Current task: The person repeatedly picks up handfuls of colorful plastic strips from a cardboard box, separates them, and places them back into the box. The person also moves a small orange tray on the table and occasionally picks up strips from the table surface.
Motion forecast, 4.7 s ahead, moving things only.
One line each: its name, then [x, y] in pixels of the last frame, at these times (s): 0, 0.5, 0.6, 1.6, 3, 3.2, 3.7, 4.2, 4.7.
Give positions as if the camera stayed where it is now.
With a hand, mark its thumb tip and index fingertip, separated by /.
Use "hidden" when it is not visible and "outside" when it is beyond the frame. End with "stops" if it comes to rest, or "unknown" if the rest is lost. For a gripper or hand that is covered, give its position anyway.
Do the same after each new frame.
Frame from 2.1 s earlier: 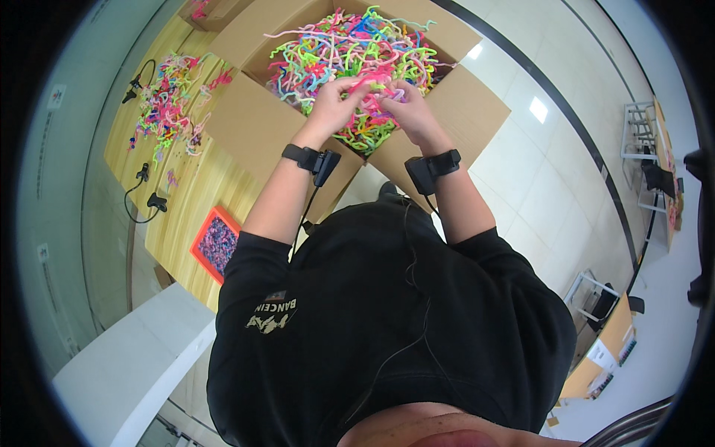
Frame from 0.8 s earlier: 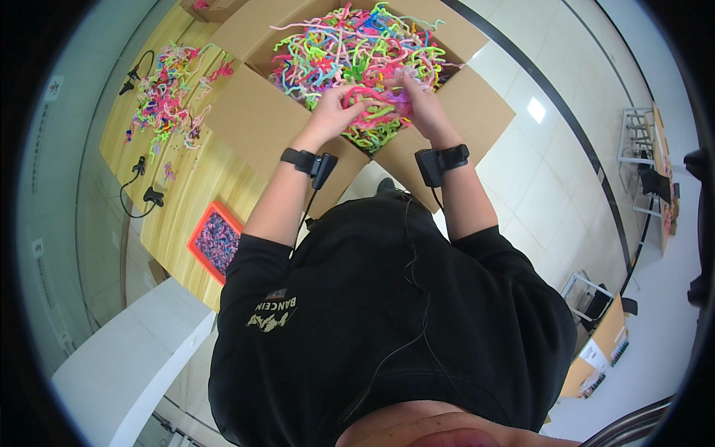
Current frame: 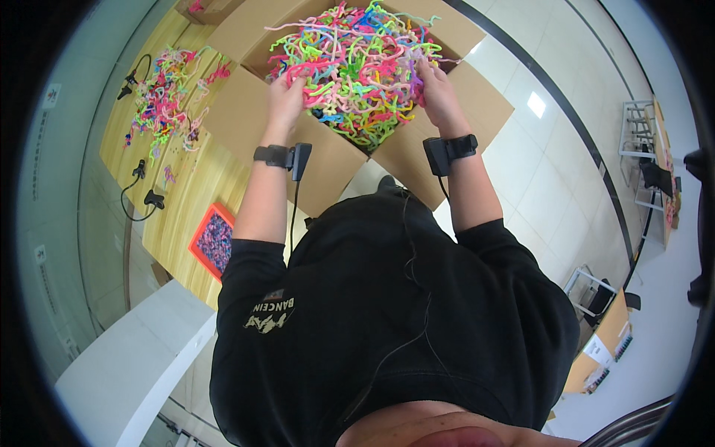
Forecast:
tangle of pink and green strips: [355, 76] [361, 92] [353, 83] [332, 79] [345, 91] [350, 99] [335, 84] [343, 79] [354, 86]
long hot pink strip: [302, 69] [346, 72] [330, 63] [311, 44] [338, 63] [344, 72] [302, 70] [308, 68] [328, 74]
purple wavy strip: [418, 78] [383, 91] [388, 82] [359, 104] [429, 102] stops
left hand: [303, 75]/[309, 70] [359, 79]/[357, 73] [341, 69]/[343, 68] [314, 48]/[321, 46] [337, 68]/[345, 68] [348, 80]/[351, 79] [317, 77]/[320, 71] [328, 75]/[331, 70] [343, 78]/[343, 71]
right hand: [422, 59]/[408, 65] [377, 73]/[368, 79] [388, 72]/[380, 80] [369, 97]/[371, 97] [362, 81]/[362, 72] [354, 77]/[351, 78] [372, 69]/[370, 77] [362, 79]/[362, 68] [365, 88]/[356, 80]

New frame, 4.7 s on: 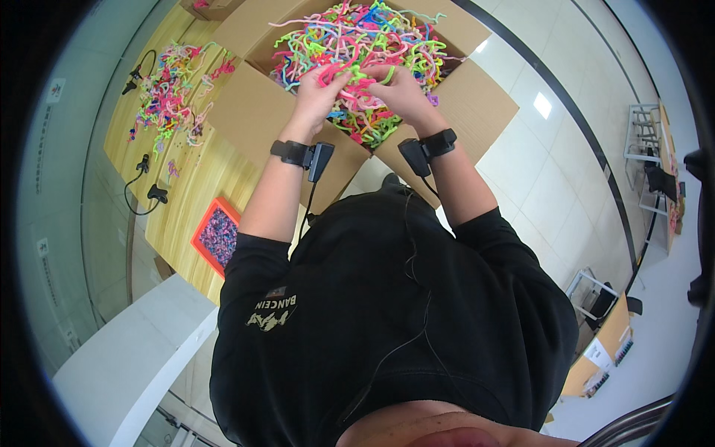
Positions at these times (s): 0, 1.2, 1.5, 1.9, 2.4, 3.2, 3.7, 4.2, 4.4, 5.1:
tangle of pink and green strips: [357, 83] [450, 73] [425, 64] [422, 64] [433, 70] [392, 30] [347, 68] [356, 73] [359, 72] [351, 71]
long hot pink strip: [332, 70] [277, 59] hidden hidden hidden hidden hidden hidden hidden hidden
left hand: [347, 75]/[347, 68] [291, 60]/[296, 60] [366, 78]/[356, 63] [346, 69]/[352, 66] [327, 63]/[334, 67] [337, 83]/[336, 76] [326, 64]/[327, 62] [314, 54]/[313, 53] [328, 58]/[326, 55] [347, 82]/[343, 59]
right hand: [369, 85]/[360, 77] [464, 63]/[454, 63] [439, 53]/[423, 55] [436, 53]/[431, 53] [430, 58]/[426, 61] [378, 40]/[386, 39] [342, 73]/[352, 79] [370, 72]/[367, 77] [367, 72]/[364, 76] [357, 69]/[355, 69]

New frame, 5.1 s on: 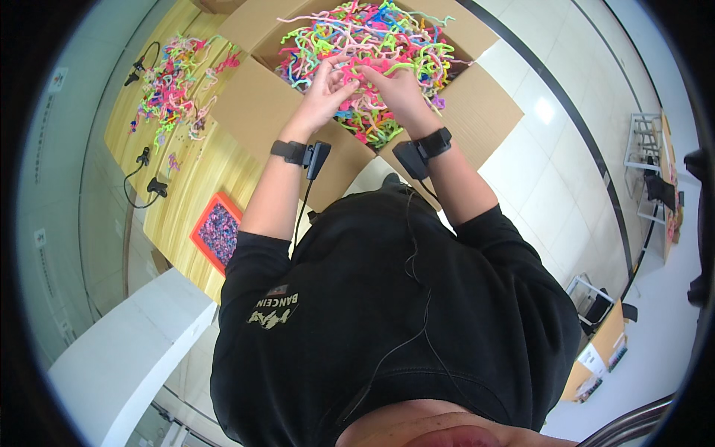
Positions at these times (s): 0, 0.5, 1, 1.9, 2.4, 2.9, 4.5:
orange square tray of beads: [218, 231] [218, 231] [218, 231] [218, 231] [218, 231] [218, 231] [234, 230]
tangle of pink and green strips: [360, 70] [382, 64] [379, 73] [388, 69] [376, 71] [302, 74] hidden
left hand: [356, 81]/[352, 58] [347, 74]/[348, 67] [367, 78]/[366, 72] [352, 66]/[348, 51] [362, 77]/[357, 62] [317, 75]/[305, 63] [230, 260]/[224, 260]
right hand: [366, 69]/[364, 69] [394, 61]/[389, 64] [383, 84]/[378, 57] [397, 76]/[393, 65] [389, 83]/[384, 76] [406, 87]/[404, 82] [253, 133]/[254, 133]

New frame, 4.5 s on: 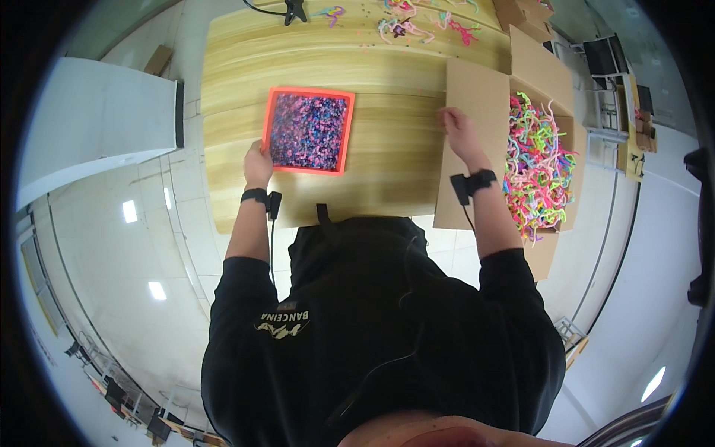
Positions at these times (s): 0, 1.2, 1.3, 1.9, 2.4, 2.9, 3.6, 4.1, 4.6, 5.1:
bunch of pale pink and brown strips: [398, 29] [397, 27] [399, 30] [398, 34] [460, 18] [562, 185] [566, 184] hidden hidden hidden
left hand: [269, 148]/[260, 140] [267, 174]/[263, 167] [268, 174]/[263, 167] [268, 173]/[265, 165] [269, 166]/[268, 158] [342, 131]/[340, 122] [498, 184]/[497, 177] [425, 153]/[421, 144] [402, 149]/[393, 140] [451, 132]/[449, 126]
right hand: [452, 113]/[447, 111] [406, 23]/[407, 22] [410, 24]/[413, 27] [399, 34]/[406, 37] [457, 22]/[453, 21] [552, 178]/[551, 172] [556, 184]/[565, 173] [560, 163]/[566, 152] [545, 249]/[555, 260] [524, 286]/[519, 277]

